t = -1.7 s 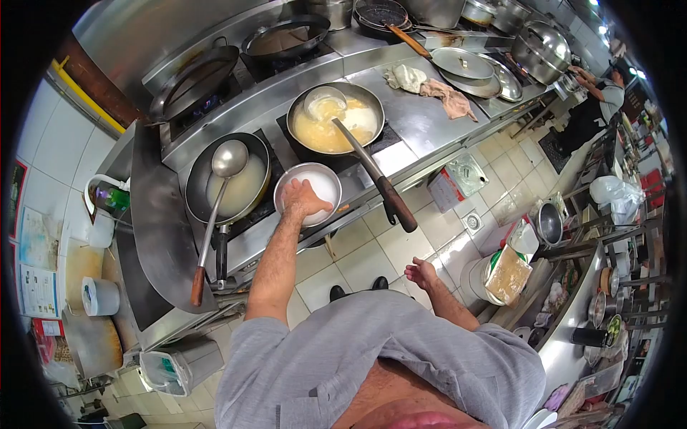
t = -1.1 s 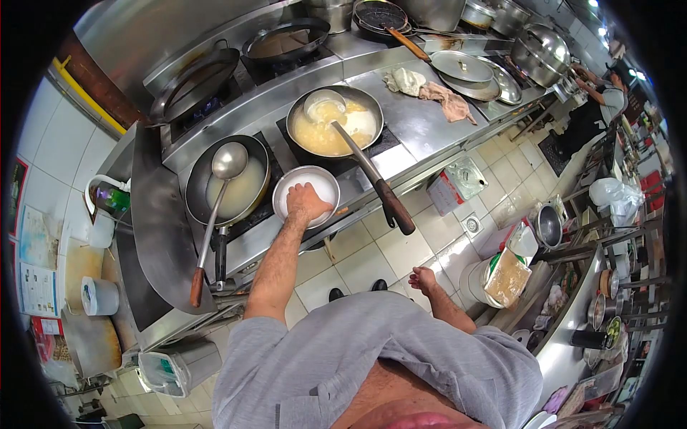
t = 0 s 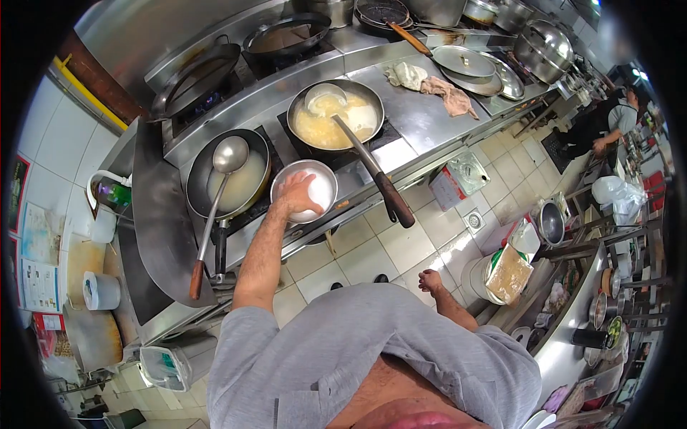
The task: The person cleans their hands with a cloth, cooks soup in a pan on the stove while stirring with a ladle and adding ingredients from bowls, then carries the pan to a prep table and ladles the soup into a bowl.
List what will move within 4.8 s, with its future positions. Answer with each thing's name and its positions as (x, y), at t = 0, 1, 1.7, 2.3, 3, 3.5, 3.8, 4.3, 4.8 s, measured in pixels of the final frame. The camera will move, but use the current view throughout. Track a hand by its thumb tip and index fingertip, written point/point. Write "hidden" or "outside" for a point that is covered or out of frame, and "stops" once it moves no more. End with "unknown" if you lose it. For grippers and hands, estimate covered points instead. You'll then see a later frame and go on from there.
long steel ladle with dark handle: (362, 151) (362, 151) (362, 151) (362, 151) (362, 151) (369, 149) (385, 157) (370, 164) (375, 166)
left hand: (317, 214)/(312, 175) (321, 207)/(309, 183) (323, 205)/(312, 184) (321, 197)/(313, 188) (307, 186)/(305, 181) (319, 205)/(296, 178) (319, 204)/(295, 179) (323, 201)/(302, 185) (318, 192)/(311, 185)
right hand: (419, 276)/(420, 273) (344, 170)/(350, 138) (414, 213)/(416, 197) (448, 112)/(452, 104) (416, 171)/(405, 186) (394, 204)/(388, 186) (397, 217)/(396, 195) (400, 207)/(393, 203) (407, 232)/(406, 205)

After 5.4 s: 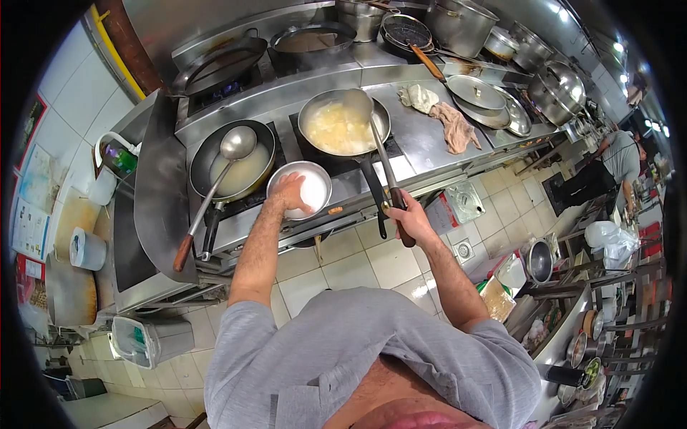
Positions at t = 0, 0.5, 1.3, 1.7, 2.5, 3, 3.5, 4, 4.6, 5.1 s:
long steel ladle with dark handle: (384, 161) (373, 167) (387, 178) (380, 158) (375, 175) (387, 168) (365, 167) (380, 182) (410, 260) (367, 318)
left hand: (308, 213)/(302, 177) (316, 207)/(301, 180) (316, 195)/(313, 189) (313, 191)/(312, 181) (320, 203)/(304, 177) (318, 196)/(308, 183) (309, 188)/(307, 182) (312, 212)/(302, 176) (312, 211)/(305, 183) (309, 200)/(312, 193)
right hand: (389, 212)/(391, 197) (395, 205)/(396, 207) (418, 247)/(423, 215) (413, 220)/(413, 192) (397, 219)/(391, 210) (402, 232)/(408, 203) (385, 204)/(386, 203) (387, 257)/(399, 223) (438, 359)/(440, 321) (383, 389)/(387, 365)

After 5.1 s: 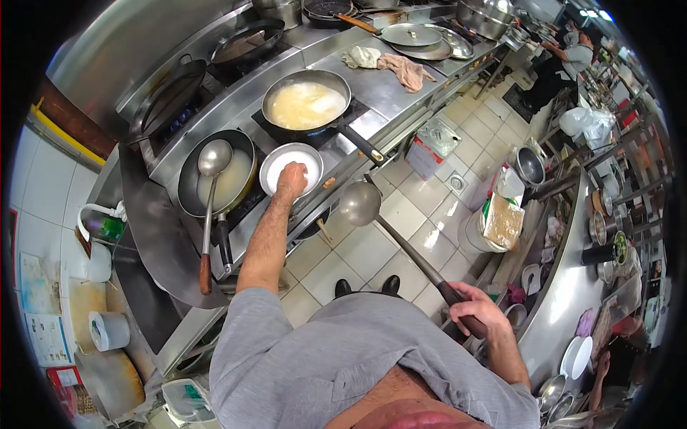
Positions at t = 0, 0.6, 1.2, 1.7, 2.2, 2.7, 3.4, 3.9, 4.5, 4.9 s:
long steel ladle with dark handle: (408, 249) (395, 247) (393, 241) (382, 243) (388, 243) (392, 238) (399, 232) stops
left hand: (304, 178)/(303, 171) (314, 178)/(292, 159) (316, 176)/(300, 164) (311, 183)/(298, 165) (313, 184)/(291, 165) (309, 178)/(298, 168) (346, 171)/(347, 167) (337, 164)/(341, 156) (310, 182)/(292, 169) (311, 176)/(299, 170)
right hand: (454, 309)/(445, 288) (434, 285)/(425, 278) (428, 284)/(420, 273) (438, 286)/(426, 272) (442, 281)/(429, 271) (444, 287)/(431, 275) (449, 281)/(435, 269) stops

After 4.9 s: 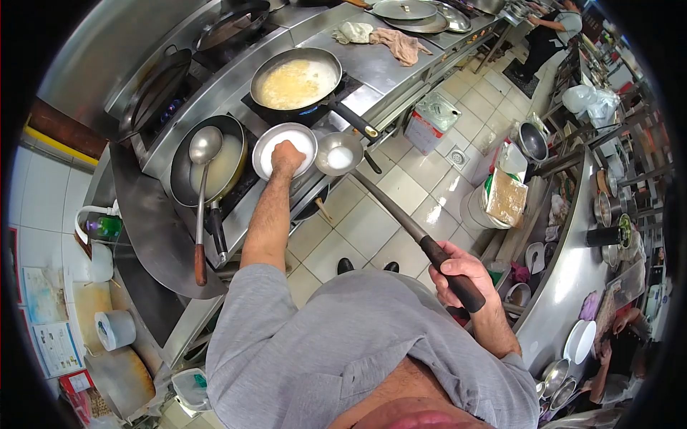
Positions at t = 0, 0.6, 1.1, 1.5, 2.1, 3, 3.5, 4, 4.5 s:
long steel ladle with dark handle: (392, 208) (398, 208) (403, 214) (398, 213) (389, 208) (406, 218) (419, 224) (448, 232) (480, 219)
left hand: (303, 157)/(291, 151) (347, 160)/(342, 151) (341, 164)/(349, 158) (296, 154)/(286, 148) (302, 155)/(291, 150) (344, 160)/(344, 159) (357, 175)/(357, 174) (382, 183)/(385, 171) (416, 178)/(409, 158)
right hand: (447, 264)/(432, 249) (457, 270)/(440, 253) (460, 279)/(444, 262) (456, 278)/(440, 262) (449, 270)/(433, 255) (462, 286)/(446, 267) (470, 291)/(455, 273) (489, 288)/(477, 271) (515, 280)/(506, 263)

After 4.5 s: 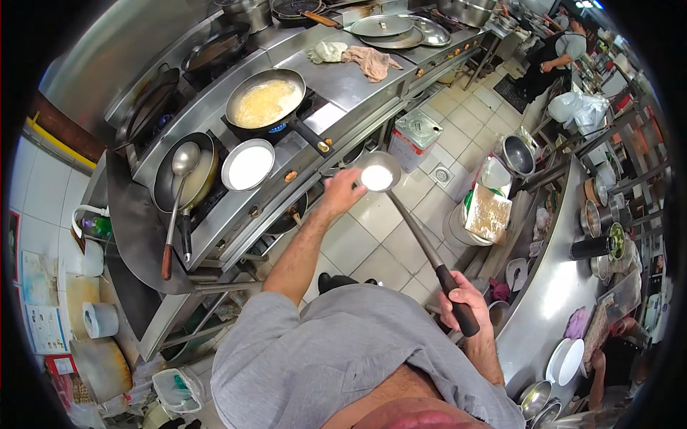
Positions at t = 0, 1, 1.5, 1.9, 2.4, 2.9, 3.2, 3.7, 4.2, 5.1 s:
long steel ladle with dark handle: (413, 227) (290, 109) (285, 103) (285, 108) (281, 103) (285, 103) (284, 108) (280, 111) (289, 100) (283, 104)
left hand: (364, 190)/(359, 171) (258, 173)/(250, 165) (260, 172)/(250, 165) (260, 171)/(250, 166) (256, 169)/(252, 165) (251, 167)/(249, 167) (249, 169)/(247, 165) (254, 172)/(249, 166) unknown
right hand: (454, 294)/(447, 275) (333, 139)/(328, 129) (316, 126)/(315, 121) (313, 146)/(311, 131) (318, 115)/(318, 113) (323, 117)/(319, 112) (313, 131)/(313, 122) (308, 138)/(310, 129) (331, 149)/(324, 124) (327, 137)/(315, 124)

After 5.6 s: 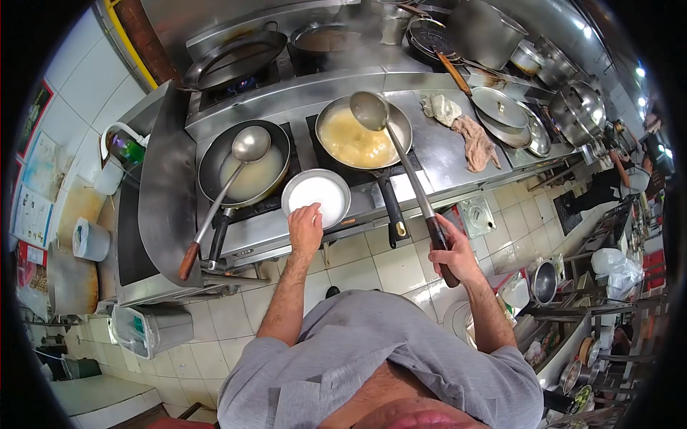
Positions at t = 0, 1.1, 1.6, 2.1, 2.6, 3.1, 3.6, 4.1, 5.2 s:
long steel ladle with dark handle: (409, 174) (395, 195) (394, 194) (386, 185) (394, 186) (391, 183) (382, 186) (380, 194) (368, 197)
left hand: (321, 215)/(319, 210) (320, 215)/(316, 211) (190, 196)/(183, 198) (136, 175)/(126, 181) (132, 184)/(128, 198) (134, 188)/(128, 191) (137, 185)/(136, 185) stops
right hand: (432, 258)/(435, 215) (403, 254)/(411, 223) (414, 245)/(413, 221) (411, 238)/(409, 217) (411, 238)/(412, 214) (401, 242)/(408, 216) (383, 247)/(396, 221) (370, 254)/(385, 228) (375, 245)/(381, 235)

